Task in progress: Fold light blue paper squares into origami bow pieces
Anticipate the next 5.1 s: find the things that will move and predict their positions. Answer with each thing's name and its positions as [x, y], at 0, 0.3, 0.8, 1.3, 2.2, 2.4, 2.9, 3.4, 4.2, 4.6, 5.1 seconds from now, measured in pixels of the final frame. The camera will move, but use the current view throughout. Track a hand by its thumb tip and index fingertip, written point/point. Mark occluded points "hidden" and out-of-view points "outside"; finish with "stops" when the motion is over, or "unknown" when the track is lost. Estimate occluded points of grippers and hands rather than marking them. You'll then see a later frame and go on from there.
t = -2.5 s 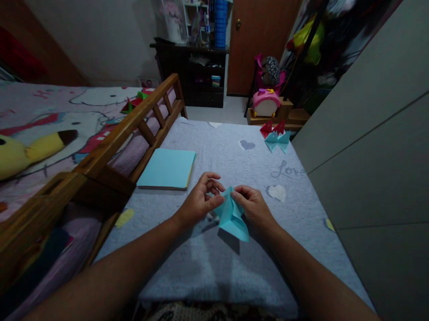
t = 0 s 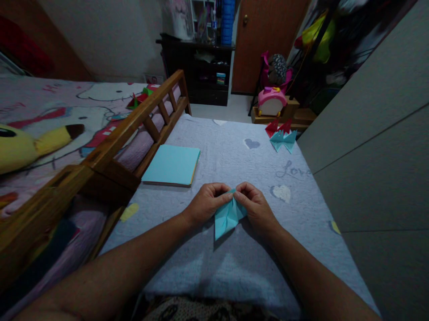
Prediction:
right hand: [234, 192]/[238, 196] [235, 193]/[239, 196] [234, 193]/[238, 195] [234, 193]/[237, 195] [233, 194]/[235, 198] [233, 194]/[235, 198] [232, 195]/[236, 199] [238, 188]/[237, 200] [228, 198]/[232, 203] stops

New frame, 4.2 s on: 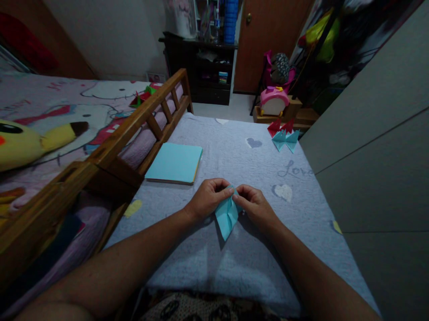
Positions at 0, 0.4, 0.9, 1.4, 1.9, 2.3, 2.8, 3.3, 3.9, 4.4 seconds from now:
partly folded light blue origami paper: [228, 211] [229, 210] [229, 209] [229, 209] [229, 210] [230, 209] [231, 209] [229, 203] [230, 201] [228, 199]

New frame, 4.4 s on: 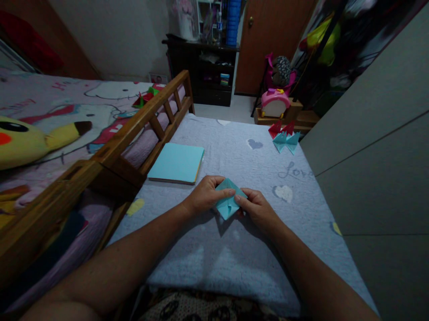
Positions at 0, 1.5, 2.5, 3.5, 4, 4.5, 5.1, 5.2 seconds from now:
partly folded light blue origami paper: [229, 199] [230, 201] [242, 187] [239, 188] [241, 188] [240, 187] [232, 179] [232, 179]
left hand: [237, 193]/[229, 197] [236, 187]/[229, 194] [234, 204]/[238, 184] [234, 198]/[240, 196] [236, 198]/[241, 186] [233, 197]/[240, 195] [229, 189]/[234, 188] [229, 189]/[234, 188]
right hand: [234, 197]/[234, 205] [233, 197]/[236, 206] [245, 187]/[244, 193] [242, 190]/[242, 195] [244, 188]/[243, 193] [242, 189]/[243, 195] [249, 193]/[252, 194] [246, 194]/[247, 194]

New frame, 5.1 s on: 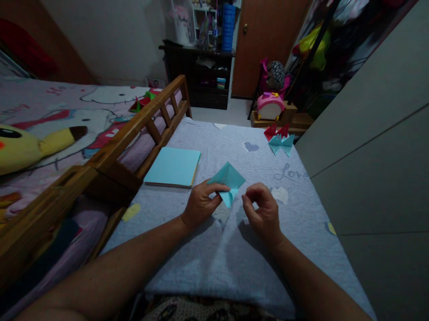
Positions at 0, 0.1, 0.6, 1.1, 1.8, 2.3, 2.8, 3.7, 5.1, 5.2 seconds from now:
right hand: [244, 196]/[247, 197] [242, 197]/[242, 196] [243, 197]/[234, 193] [240, 203]/[231, 194] [240, 205]/[228, 197] [239, 208]/[228, 201] stops

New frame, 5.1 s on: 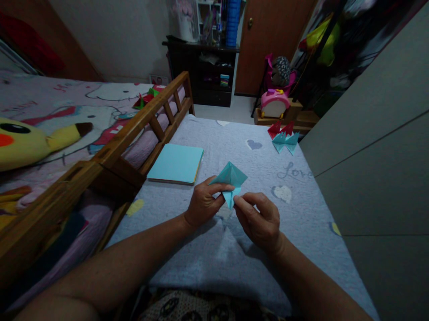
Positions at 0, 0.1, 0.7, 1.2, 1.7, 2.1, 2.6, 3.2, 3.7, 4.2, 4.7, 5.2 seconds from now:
right hand: [240, 206]/[232, 200] [240, 206]/[232, 200] [238, 206]/[236, 204] [239, 207]/[235, 205] [241, 206]/[234, 208] [238, 207]/[232, 204] [239, 208]/[230, 202] [237, 209]/[231, 202] [239, 206]/[229, 203] [238, 208]/[230, 207] stops

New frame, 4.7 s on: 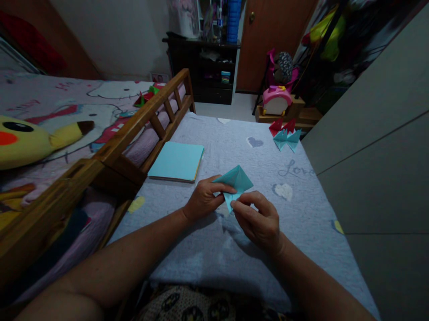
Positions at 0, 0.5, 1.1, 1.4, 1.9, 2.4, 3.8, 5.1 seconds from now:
right hand: [239, 209]/[229, 207] [238, 209]/[228, 205] [238, 211]/[229, 210] [239, 213]/[228, 213] [242, 203]/[239, 193] [242, 200]/[234, 198] [243, 194]/[237, 194] [242, 202]/[234, 201]

